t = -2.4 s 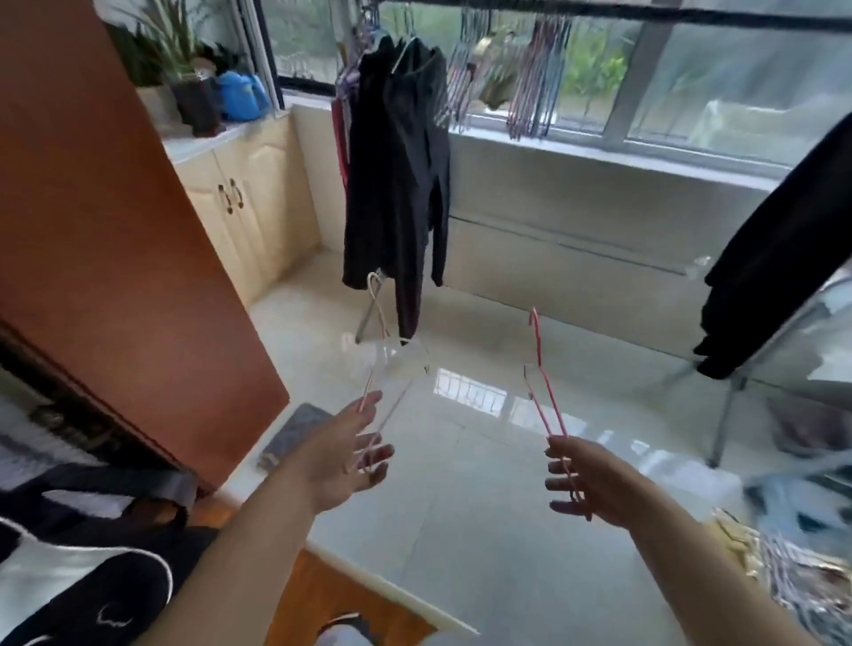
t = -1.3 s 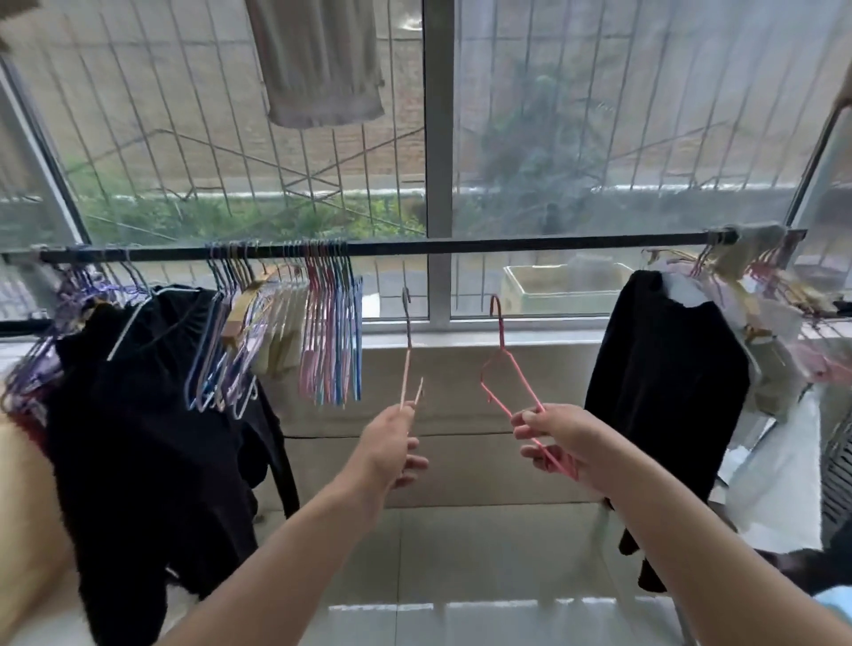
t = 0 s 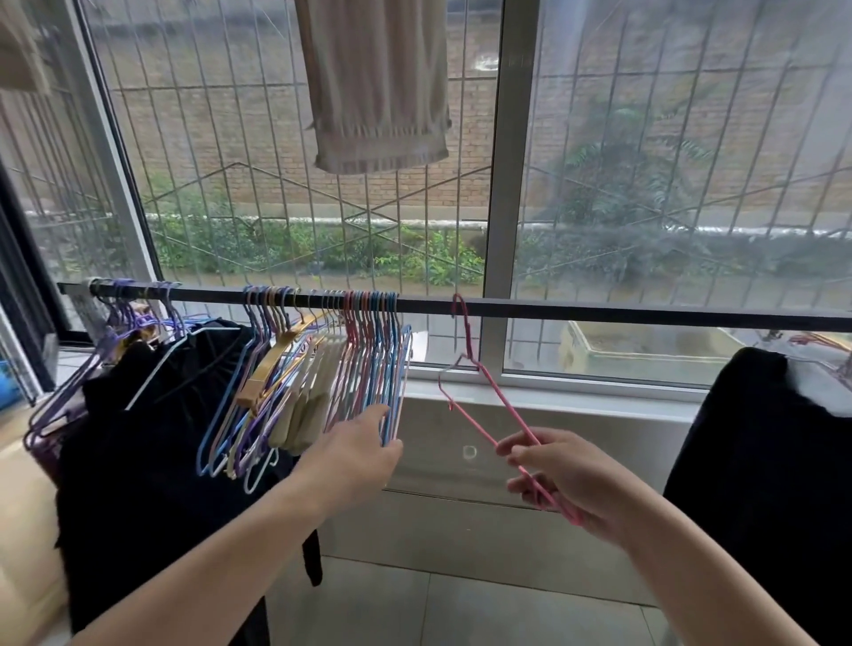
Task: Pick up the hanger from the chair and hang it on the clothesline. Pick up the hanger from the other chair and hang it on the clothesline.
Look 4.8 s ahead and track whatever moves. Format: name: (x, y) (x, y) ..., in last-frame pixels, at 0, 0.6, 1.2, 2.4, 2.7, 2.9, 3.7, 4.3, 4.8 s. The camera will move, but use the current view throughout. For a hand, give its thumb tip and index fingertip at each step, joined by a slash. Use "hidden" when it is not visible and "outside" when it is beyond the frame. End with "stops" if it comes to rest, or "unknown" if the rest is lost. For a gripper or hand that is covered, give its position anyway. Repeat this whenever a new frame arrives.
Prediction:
bright pink wire hanger: (490, 406) (418, 389) (403, 390) hidden hidden hidden hidden hidden hidden
left hand: (397, 436)/(384, 397) (297, 429)/(299, 415) (285, 443)/(294, 432) unknown
right hand: (516, 460)/(500, 461) (410, 423)/(406, 435) (375, 433)/(394, 427) unknown

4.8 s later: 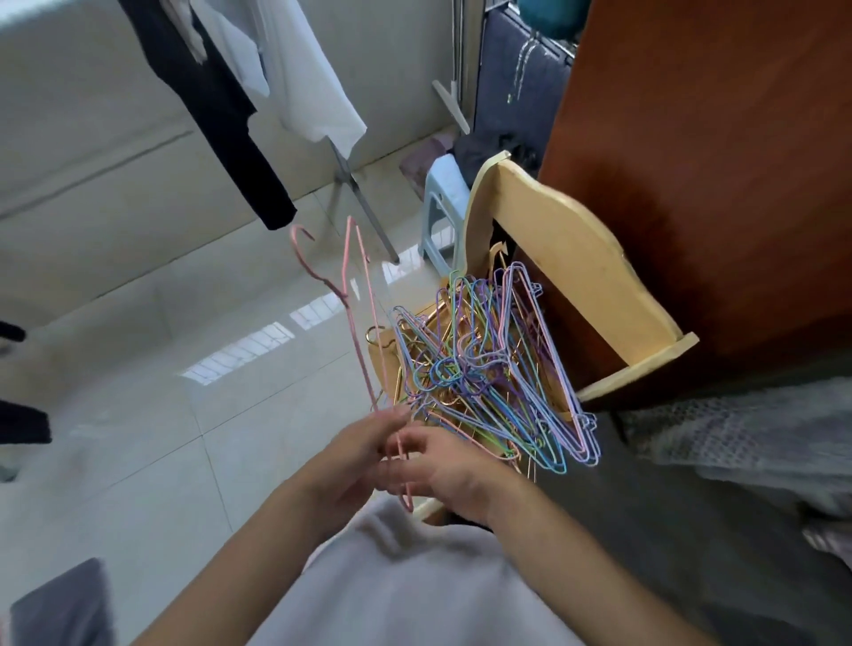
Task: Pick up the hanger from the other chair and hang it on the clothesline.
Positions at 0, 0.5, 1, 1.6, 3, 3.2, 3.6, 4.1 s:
light pink wire hanger: (363, 340) (297, 380) (293, 400) (296, 407) outside outside outside outside
lavender-blue wire hanger: hidden (553, 353) (540, 338) (535, 336) outside outside outside outside
left hand: (414, 411)/(416, 435) (329, 447)/(329, 459) (316, 461)/(316, 470) (319, 456)/(319, 470) outside outside outside outside
right hand: (376, 476)/(376, 462) (515, 443)/(511, 448) (553, 424)/(554, 415) (562, 426)/(559, 420) outside outside outside outside

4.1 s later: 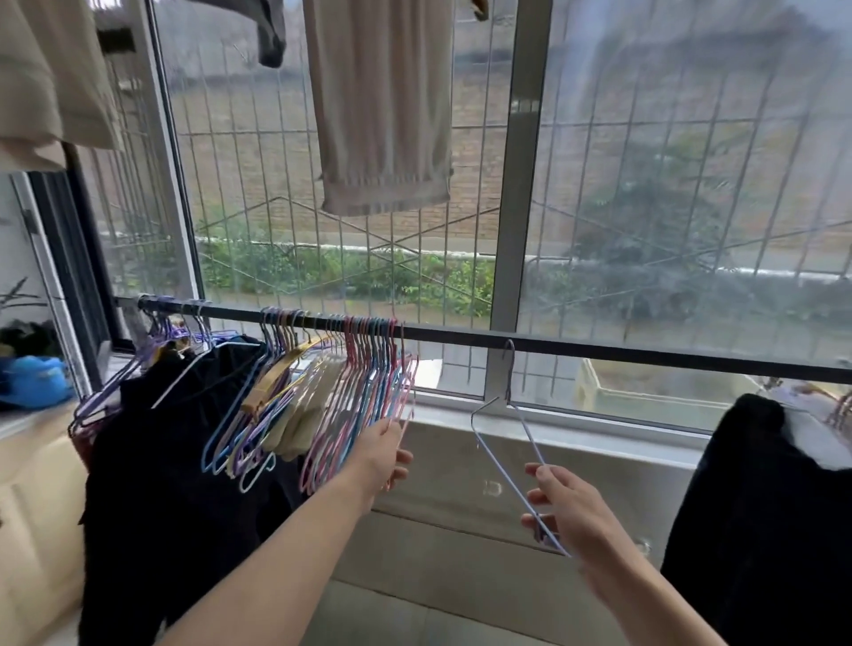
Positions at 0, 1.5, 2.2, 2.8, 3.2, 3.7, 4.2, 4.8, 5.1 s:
light pink wire hanger: (402, 389) (376, 415) hidden hidden hidden hidden hidden hidden hidden
lavender-blue wire hanger: (513, 446) (389, 415) hidden hidden hidden hidden hidden hidden hidden
left hand: (396, 423)/(409, 431) (257, 491)/(274, 489) outside unknown
right hand: (541, 471)/(522, 475) (372, 450)/(406, 435) outside unknown

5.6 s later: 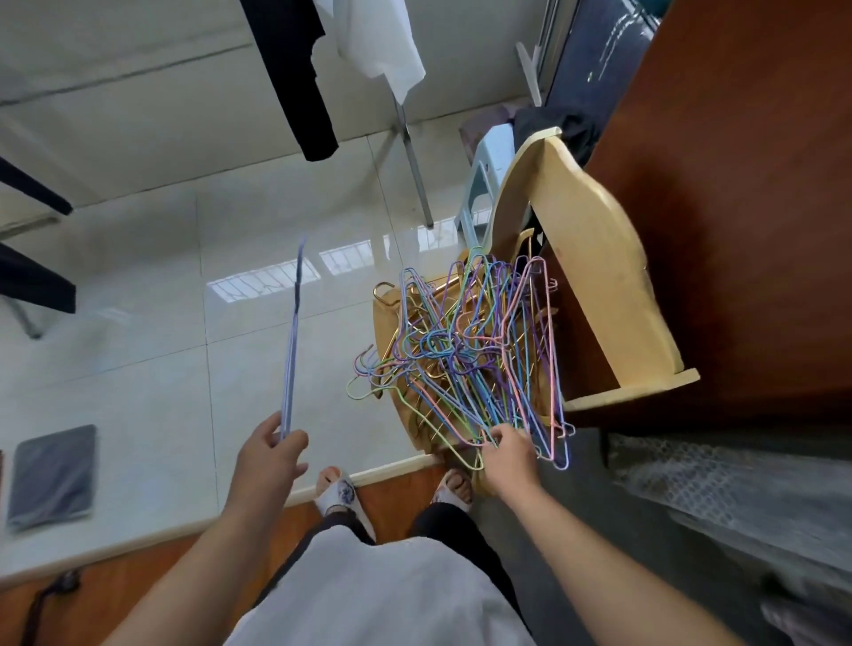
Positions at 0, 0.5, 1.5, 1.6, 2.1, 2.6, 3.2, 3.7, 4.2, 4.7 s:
lavender-blue wire hanger: (290, 366) (252, 367) (203, 317) (168, 298) outside outside outside outside outside outside
light pink wire hanger: (531, 350) (532, 343) (365, 266) (305, 242) outside outside outside outside outside outside
left hand: (301, 438)/(284, 413) (271, 451)/(254, 435) (219, 400)/(223, 364) (173, 386)/(183, 349) outside outside outside outside outside outside
right hand: (490, 443)/(487, 436) (526, 433)/(540, 417) (403, 357)/(402, 342) (336, 332)/(329, 335) outside outside outside outside outside outside

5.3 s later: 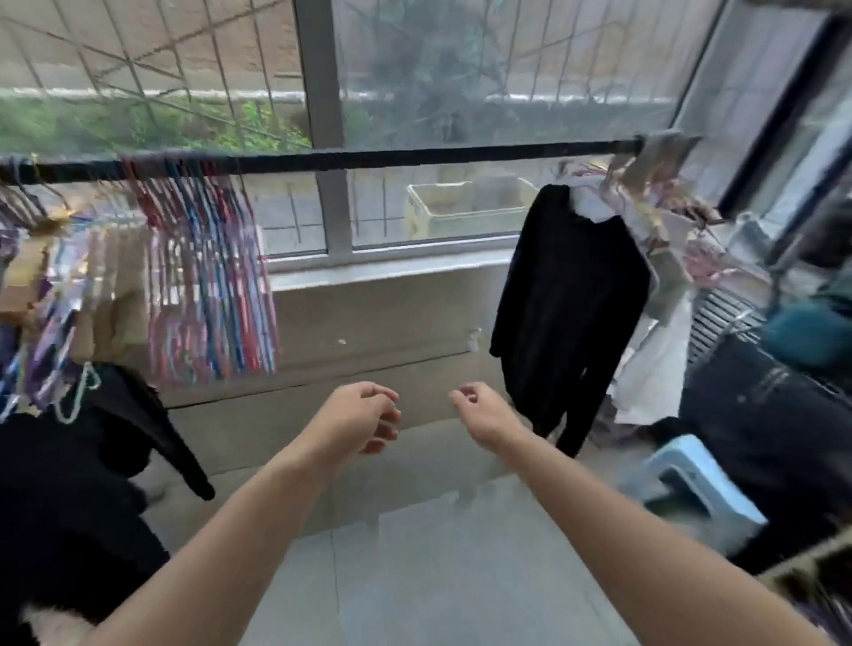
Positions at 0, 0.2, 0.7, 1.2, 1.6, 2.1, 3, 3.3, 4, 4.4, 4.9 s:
left hand: (381, 406)/(398, 405) (541, 484)/(557, 485) outside outside outside outside outside outside outside outside outside
right hand: (451, 394)/(456, 395) (619, 493)/(618, 500) outside outside outside outside outside outside outside outside outside

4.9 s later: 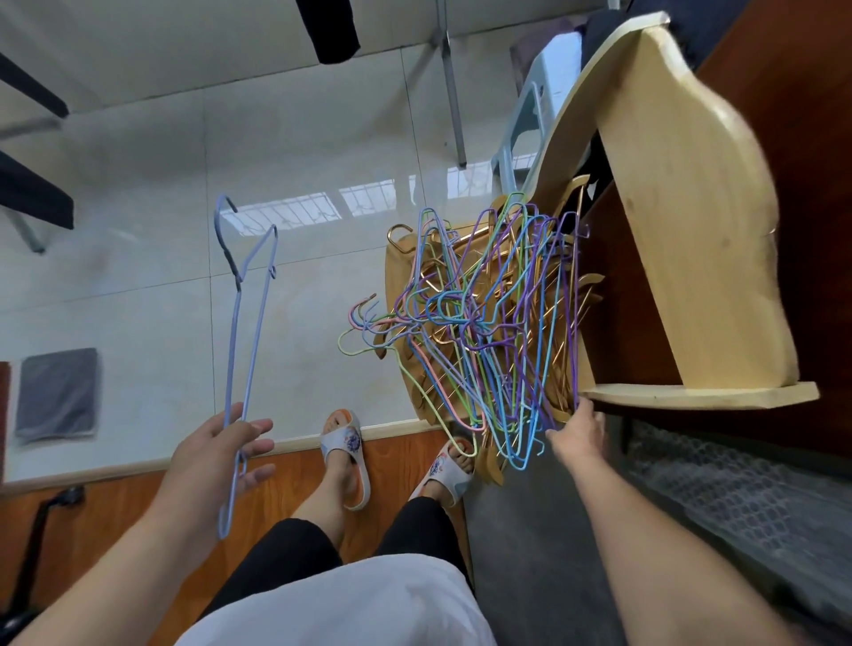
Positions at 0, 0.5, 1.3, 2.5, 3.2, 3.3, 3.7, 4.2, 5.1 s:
lavender-blue wire hanger: (245, 340) (257, 356) (264, 292) outside outside outside outside outside outside
dark purple wire hanger: (564, 317) (570, 327) (528, 331) hidden outside outside outside hidden outside
left hand: (256, 424)/(247, 401) (267, 442)/(258, 416) (261, 385)/(247, 349) unknown
right hand: (545, 434)/(577, 403) (547, 434)/(580, 413) (496, 453)/(523, 404) unknown

